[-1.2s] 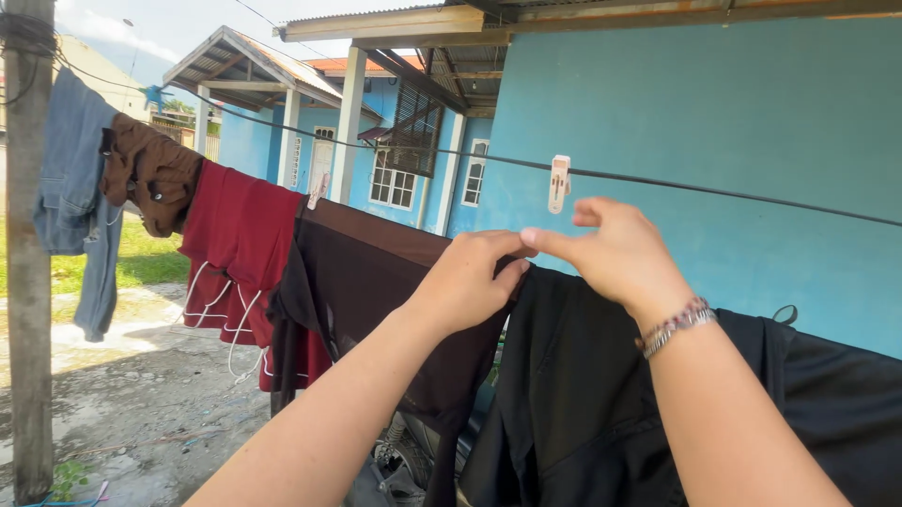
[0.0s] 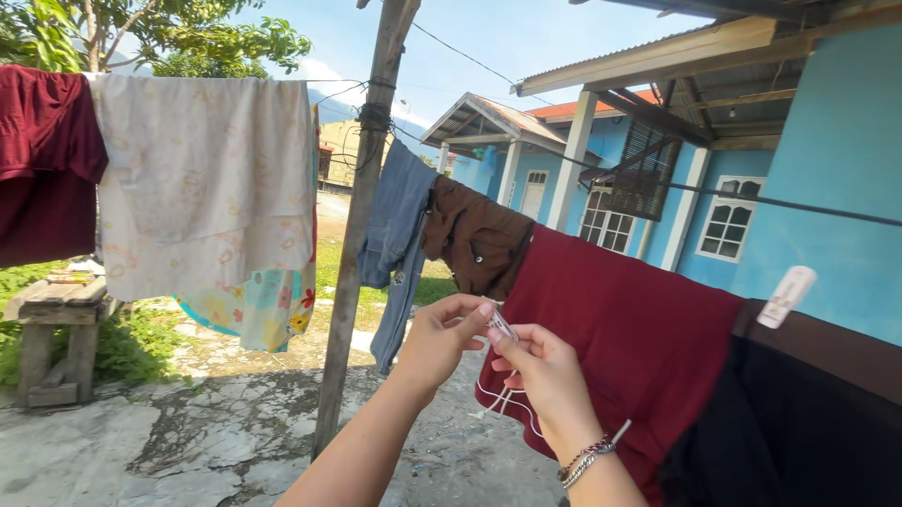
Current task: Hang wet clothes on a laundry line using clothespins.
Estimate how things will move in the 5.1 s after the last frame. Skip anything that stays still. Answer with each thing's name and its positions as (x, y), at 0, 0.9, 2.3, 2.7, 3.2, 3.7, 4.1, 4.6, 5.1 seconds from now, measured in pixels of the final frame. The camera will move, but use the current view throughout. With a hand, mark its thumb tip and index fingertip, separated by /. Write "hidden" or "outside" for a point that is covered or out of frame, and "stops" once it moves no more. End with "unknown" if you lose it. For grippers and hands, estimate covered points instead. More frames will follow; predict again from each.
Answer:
white clothespin: (500, 327) (442, 225) (503, 178) hidden hidden hidden hidden (518, 186) (507, 179)
blue jeans: (396, 225) (396, 225) (396, 225) (392, 205) (398, 207) (397, 201) stops
left hand: (487, 308)/(494, 311) (418, 234)/(426, 238) (478, 192)/(477, 197) (475, 185)/(474, 189) (475, 211)/(474, 192) (481, 175)/(485, 167) (483, 172)/(483, 176) (484, 198)/(491, 191) (484, 197)/(490, 190)
right hand: (498, 335)/(495, 338) (432, 225)/(444, 216) (491, 170)/(491, 175) (494, 193)/(488, 192) (492, 189)/(492, 192) (483, 188)/(491, 193) (494, 175)/(498, 180) (500, 167)/(502, 168) (487, 169)/(498, 168)

